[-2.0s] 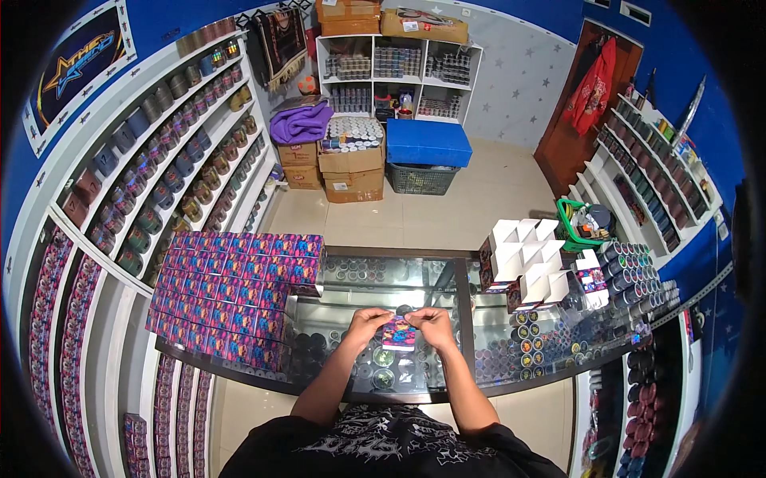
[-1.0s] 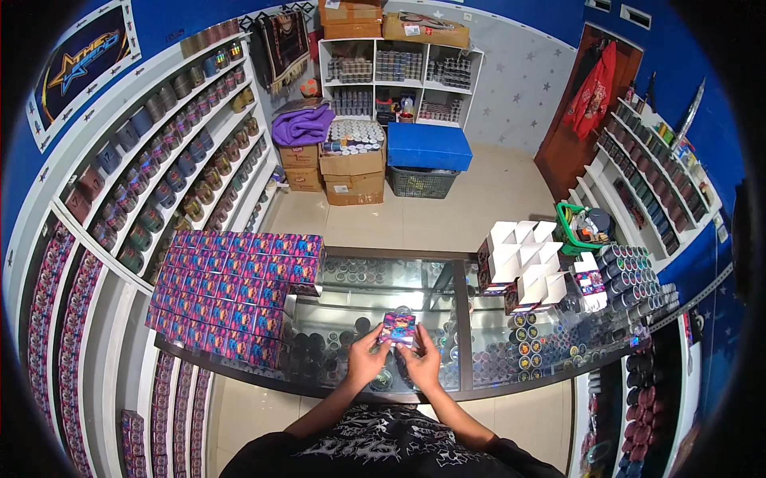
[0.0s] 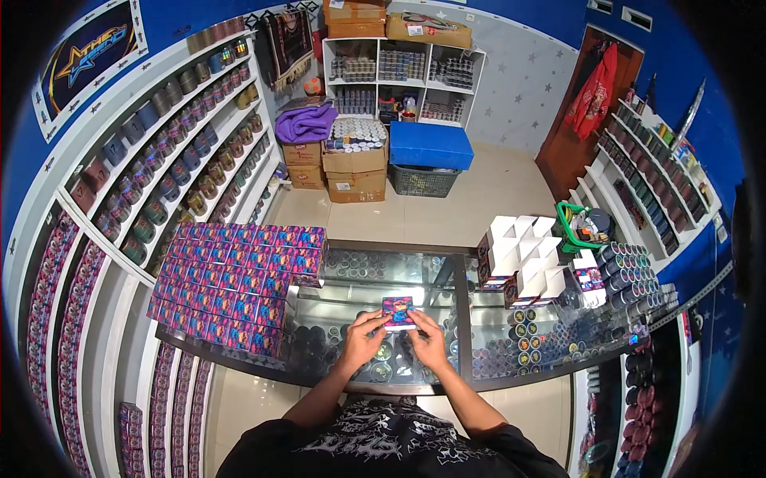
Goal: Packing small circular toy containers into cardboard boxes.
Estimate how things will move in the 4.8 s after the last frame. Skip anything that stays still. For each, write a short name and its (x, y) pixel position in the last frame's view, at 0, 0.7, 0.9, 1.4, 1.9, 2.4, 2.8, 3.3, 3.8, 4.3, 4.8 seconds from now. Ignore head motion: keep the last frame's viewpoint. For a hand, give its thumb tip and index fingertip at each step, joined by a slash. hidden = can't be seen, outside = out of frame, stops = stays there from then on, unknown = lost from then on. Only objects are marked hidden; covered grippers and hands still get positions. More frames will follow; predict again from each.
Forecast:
right hand: (410, 331)/(410, 312) (411, 327)/(416, 320) (412, 324)/(415, 322) (410, 324)/(413, 333) (409, 329)/(412, 336) (407, 325)/(413, 331) (404, 326)/(406, 314) (409, 325)/(411, 320) (408, 326)/(407, 320) (413, 325)/(413, 320) (417, 325)/(414, 323)

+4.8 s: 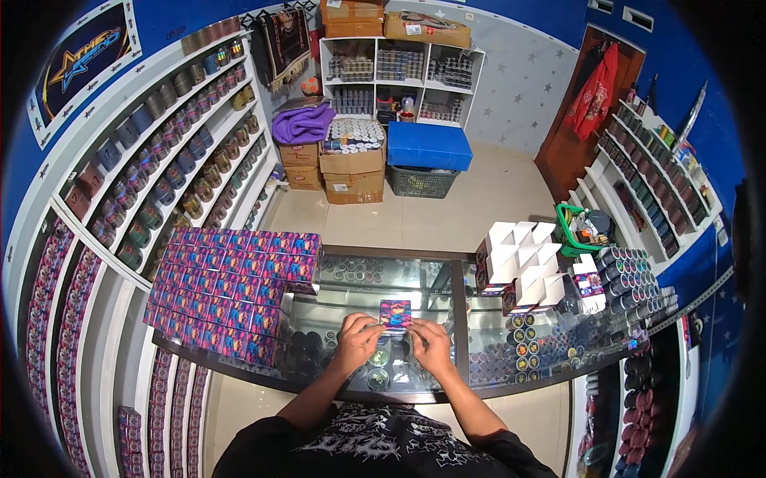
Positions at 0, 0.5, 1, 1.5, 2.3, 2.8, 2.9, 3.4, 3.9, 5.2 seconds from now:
left hand: (379, 331)/(382, 327) (381, 330)/(383, 325) (390, 328)/(390, 324) (393, 328)/(394, 323) (387, 327)/(384, 313) (388, 326)/(384, 313) (388, 325)/(383, 312) (388, 326)/(383, 313) (385, 324)/(375, 308) (381, 341)/(375, 311)
right hand: (413, 332)/(410, 330) (411, 331)/(411, 328) (409, 329)/(409, 324) (407, 329)/(407, 324) (404, 326)/(407, 312) (402, 327)/(405, 315) (402, 326)/(406, 314) (403, 325)/(406, 314) (404, 324)/(420, 301) (404, 339)/(408, 306)

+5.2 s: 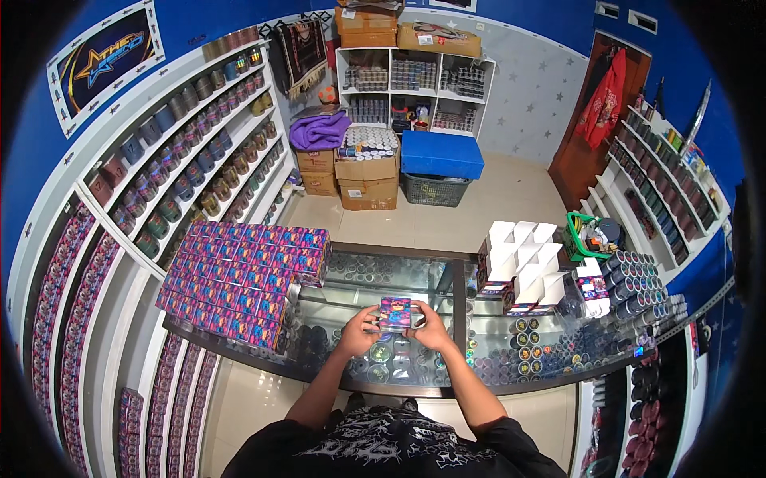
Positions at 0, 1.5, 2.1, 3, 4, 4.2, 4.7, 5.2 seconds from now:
colorful printed cardboard box: (396, 313) (333, 295) (348, 313) (307, 292) (305, 286) stops
left hand: (382, 336)/(378, 306) (324, 307)/(328, 281) (343, 335)/(332, 309) (320, 339)/(321, 313) (321, 333)/(321, 303) (339, 330)/(334, 302) (385, 345)/(377, 322) (382, 347)/(376, 325)
right hand: (404, 334)/(410, 302) (350, 319)/(361, 283) (351, 333)/(370, 308) (330, 317)/(341, 295) (367, 319)/(370, 311) (391, 317)/(390, 311) (488, 322)/(491, 311) (520, 315)/(521, 310)

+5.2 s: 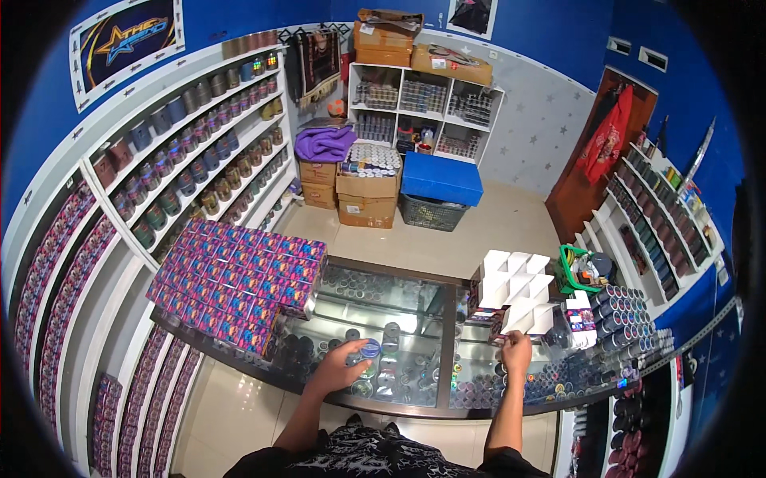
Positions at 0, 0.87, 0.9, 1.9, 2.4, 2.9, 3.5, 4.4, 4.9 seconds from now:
open colorful box with white flaps: (516, 323) (420, 340) (422, 338) (493, 332) (458, 328) (436, 330) (432, 331) (392, 345) (361, 333)
left hand: (369, 364)/(365, 342) (409, 375)/(406, 339) (411, 376)/(409, 341) (462, 359)/(458, 330) (430, 355)/(426, 323) (401, 364)/(404, 329) (405, 361)/(399, 326) (380, 374)/(376, 344) (356, 360)/(354, 330)
right hand: (505, 342)/(507, 337) (423, 370)/(440, 343) (428, 370)/(451, 341) (487, 364)/(488, 333) (458, 364)/(464, 330) (432, 368)/(445, 332) (433, 377)/(439, 336) (398, 378)/(409, 345) (372, 363)/(386, 335)

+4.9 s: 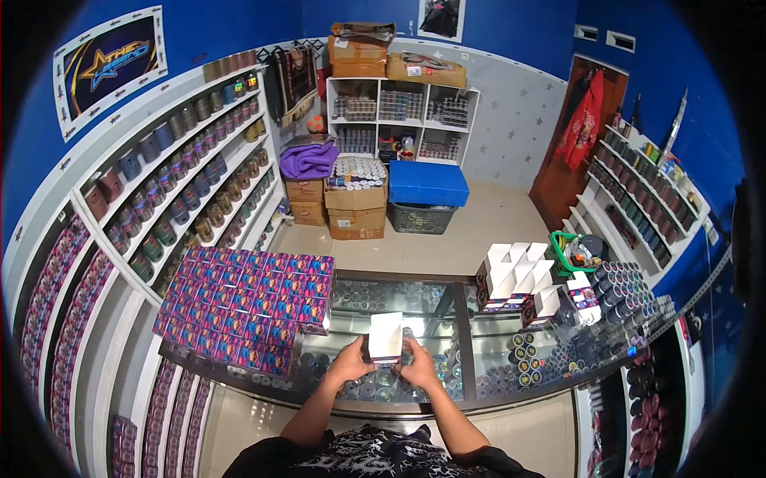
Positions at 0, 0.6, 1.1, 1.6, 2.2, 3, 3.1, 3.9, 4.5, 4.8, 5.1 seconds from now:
small clear plastic bag: hidden hidden hidden (556, 319) (571, 333) (466, 369) (446, 371) (409, 372) (426, 369) (426, 367) (429, 362)
left hand: (380, 368)/(375, 339) (374, 379)/(362, 368) (391, 376)/(378, 380) (415, 376)/(408, 380) (428, 375)/(423, 372) (454, 376)/(451, 376) (443, 377)/(438, 377) (413, 373)/(404, 368) (433, 367)/(423, 364) (433, 364)/(424, 362) (435, 359)/(426, 357)
right hand: (396, 368)/(405, 339) (467, 373)/(473, 365) (533, 352)/(535, 348) (552, 328)/(561, 313) (572, 336)/(570, 337) (482, 370)/(478, 367) (490, 364)/(486, 362) (611, 354)/(617, 351) (614, 355)/(617, 356) (619, 359)/(626, 358) (618, 361)/(622, 359)

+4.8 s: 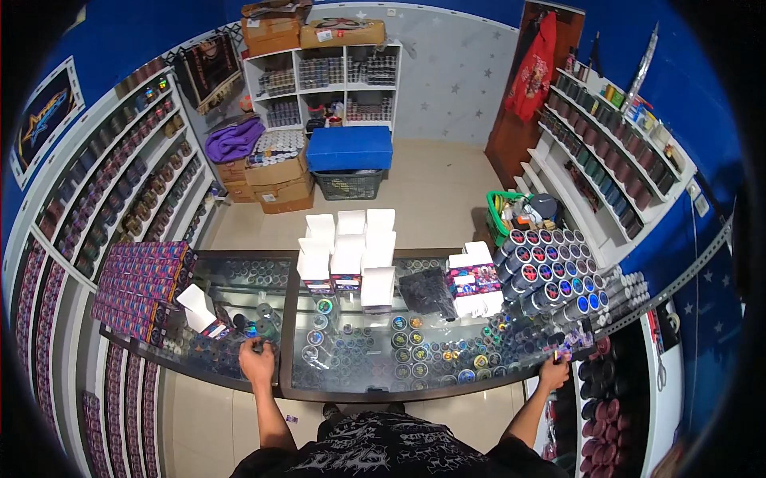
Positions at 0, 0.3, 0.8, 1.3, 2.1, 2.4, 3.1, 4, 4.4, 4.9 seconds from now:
small purple and white label: (561, 354) (560, 356) (531, 335) (415, 339) (266, 341) (266, 340) (266, 343) (263, 344) (263, 341) (277, 338)
small purple and white label: hidden hidden hidden hidden hidden hidden hidden (579, 337) (587, 338) (601, 334)
left hand: (265, 343)/(258, 340) (269, 339)/(262, 335) (280, 337)/(277, 332) (378, 356)/(378, 354) (267, 347)/(271, 350) (269, 346)/(272, 349) (268, 349)/(272, 352) (265, 352)/(268, 354) (262, 350)/(265, 353) (283, 346)/(279, 339)
right hand: (553, 357)/(564, 356) (550, 359)/(557, 357) (543, 342)/(542, 340) (422, 341)/(420, 335) (584, 343)/(589, 341) (581, 342)/(586, 343) (588, 345)/(589, 345) (586, 344)/(585, 345) (588, 344)/(588, 345) (604, 342)/(606, 337)

